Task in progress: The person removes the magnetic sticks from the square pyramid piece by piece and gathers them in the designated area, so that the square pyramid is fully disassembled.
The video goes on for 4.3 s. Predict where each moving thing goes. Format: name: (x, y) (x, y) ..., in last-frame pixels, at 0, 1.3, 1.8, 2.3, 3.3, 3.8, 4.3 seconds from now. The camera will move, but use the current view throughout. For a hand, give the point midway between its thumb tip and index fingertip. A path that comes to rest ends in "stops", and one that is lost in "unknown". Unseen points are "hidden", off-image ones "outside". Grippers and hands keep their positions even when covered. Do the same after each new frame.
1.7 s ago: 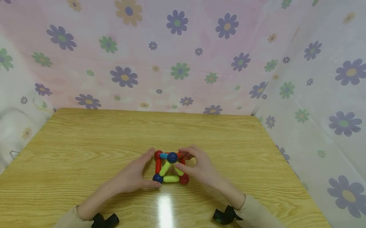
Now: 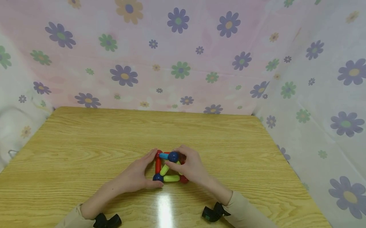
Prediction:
dark blue magnetic ball: (174, 156) (198, 158) (200, 159) (201, 160) (196, 140) (193, 136) (189, 129)
yellow-green magnetic stick: (180, 168) (189, 169) stops
right hand: (171, 161) (197, 160) (199, 162) (200, 163) (197, 140) (196, 136) (192, 128)

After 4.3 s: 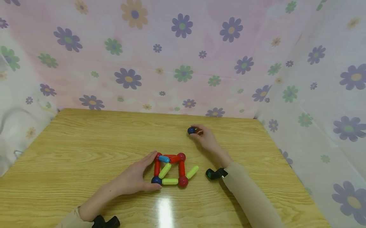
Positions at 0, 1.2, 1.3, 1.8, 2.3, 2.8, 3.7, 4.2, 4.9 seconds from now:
right hand: (194, 130) (192, 126) (193, 126) (193, 126) (193, 126) (198, 126) (192, 169) (190, 177) (192, 179)

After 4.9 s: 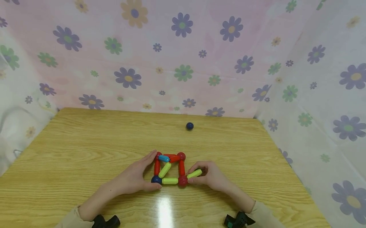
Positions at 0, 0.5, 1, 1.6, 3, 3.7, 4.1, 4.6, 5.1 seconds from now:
yellow-green magnetic stick: (194, 174) (195, 175) (195, 174) (206, 144) (202, 135) stops
right hand: (192, 178) (192, 178) (192, 177) (202, 145) (207, 134) (207, 133) (208, 133) (208, 133) (203, 132)

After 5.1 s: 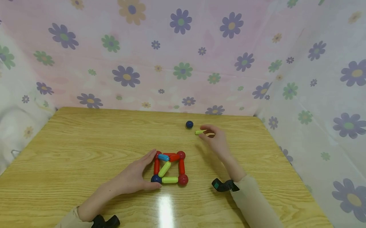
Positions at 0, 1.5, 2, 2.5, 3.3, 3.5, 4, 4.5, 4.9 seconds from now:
red magnetic stick: (174, 158) (175, 157) (175, 157) (178, 156) (192, 153) (193, 153) (193, 154) (194, 152) (205, 135)
right hand: (203, 131) (178, 158) (177, 159) (179, 159) (189, 156) (190, 156) (189, 156) (190, 153) (202, 135)

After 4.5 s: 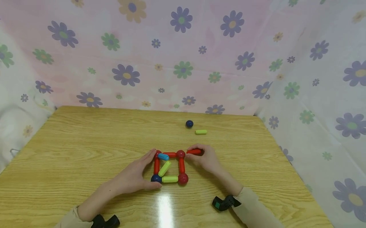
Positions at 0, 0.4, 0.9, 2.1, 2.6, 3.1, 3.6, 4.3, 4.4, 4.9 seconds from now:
red magnetic stick: (194, 151) (205, 134) (207, 129) (202, 137) stops
right hand: (190, 153) (202, 135) (207, 128) (206, 137) (207, 137) (209, 136) (209, 136) (211, 134) (211, 132) (187, 138)

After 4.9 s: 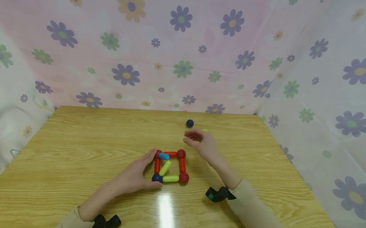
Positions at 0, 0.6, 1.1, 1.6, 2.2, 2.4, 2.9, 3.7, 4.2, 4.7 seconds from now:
yellow-green magnetic stick: (165, 168) (165, 168) (165, 168) (166, 171) (167, 170) (167, 170) (167, 172) (169, 171) (177, 162) (194, 142)
right hand: (187, 137) (169, 155) (169, 155) (171, 167) (165, 175) (165, 176) (166, 177) (166, 176) (174, 165) (192, 143)

